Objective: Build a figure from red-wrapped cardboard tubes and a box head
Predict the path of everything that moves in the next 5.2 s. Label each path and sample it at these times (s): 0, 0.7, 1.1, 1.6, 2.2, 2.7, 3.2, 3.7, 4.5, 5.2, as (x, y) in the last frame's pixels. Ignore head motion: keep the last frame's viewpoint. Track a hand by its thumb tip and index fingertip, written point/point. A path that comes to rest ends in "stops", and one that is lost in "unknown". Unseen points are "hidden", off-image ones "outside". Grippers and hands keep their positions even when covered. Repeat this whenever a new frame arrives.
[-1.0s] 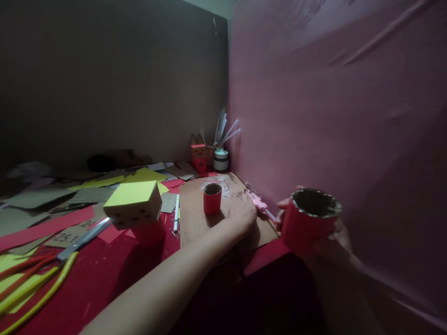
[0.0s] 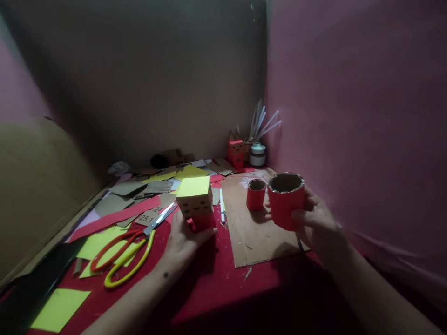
long red-wrapped cardboard tube: (286, 201) (246, 186) (242, 193) (238, 200) (235, 202) (233, 203) stops
left hand: (215, 222)/(199, 207) (214, 222)/(205, 204) (202, 227)/(207, 210) (204, 234)/(205, 217) (204, 234)/(203, 216) (206, 232)/(205, 210) (205, 234)/(203, 218) (206, 233)/(203, 221) (208, 232)/(204, 214) (208, 233)/(204, 216)
right hand: (291, 212)/(282, 184) (248, 192)/(244, 174) (245, 203)/(240, 182) (237, 211)/(236, 187) (233, 211)/(234, 185) (231, 212)/(232, 188) (230, 219)/(230, 189) (229, 216)/(228, 190) stops

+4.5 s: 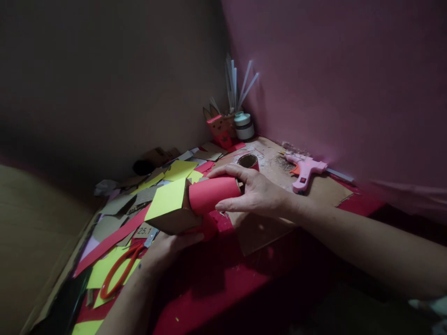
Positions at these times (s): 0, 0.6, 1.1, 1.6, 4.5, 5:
long red-wrapped cardboard tube: (214, 195) (214, 194) (214, 195) (213, 196) (228, 244) (223, 238)
yellow-topped box head on red base: (172, 207) (171, 207) (171, 208) (171, 208) hidden (173, 239)
left hand: (204, 230)/(199, 210) (205, 231)/(200, 212) (205, 231)/(201, 212) (204, 229)/(202, 222) unknown
right hand: (216, 210)/(208, 182) (216, 208)/(207, 182) (216, 209)/(208, 182) (218, 208)/(207, 184) (231, 279)/(198, 218) (227, 267)/(200, 216)

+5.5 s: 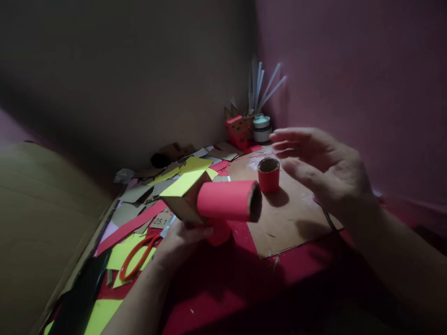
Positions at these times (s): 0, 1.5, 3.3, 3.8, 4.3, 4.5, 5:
long red-wrapped cardboard tube: (228, 201) (231, 184) stops
yellow-topped box head on red base: (187, 195) (188, 192) (195, 193) stops
short red-wrapped cardboard tube: (269, 175) (260, 199) (259, 206) stops
left hand: (215, 227)/(211, 204) (222, 211)/(214, 200) (227, 213)/(217, 207) (205, 212)/(180, 172) (212, 202)/(194, 167) (214, 202)/(194, 166) (216, 202)/(192, 163)
right hand: (280, 162)/(275, 134) (259, 208)/(248, 192) (253, 193)/(243, 162) (250, 195)/(241, 160) (250, 195)/(240, 160) (249, 194)/(239, 159) (248, 193)/(240, 156)

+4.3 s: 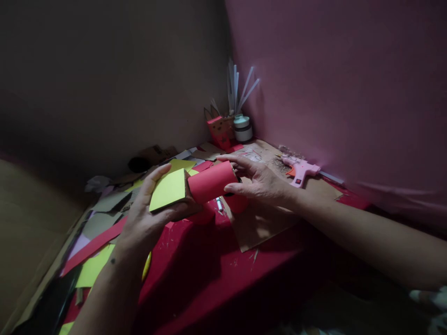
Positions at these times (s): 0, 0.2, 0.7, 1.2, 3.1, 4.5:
left hand: (190, 201)/(171, 167) (192, 201)/(171, 167) (194, 201)/(169, 164) (192, 200)/(163, 165) (195, 211)/(190, 198) unknown
right hand: (226, 190)/(215, 158) (225, 190)/(215, 157) (225, 189)/(216, 154) (226, 190)/(216, 157) (230, 211)/(216, 170) (235, 205)/(221, 180)

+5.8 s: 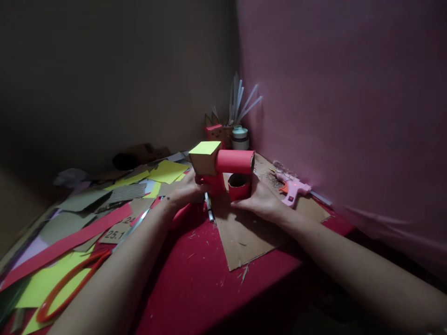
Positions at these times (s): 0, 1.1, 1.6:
right hand: (232, 201)/(234, 176) (234, 191)/(244, 161) (234, 190)/(244, 160)

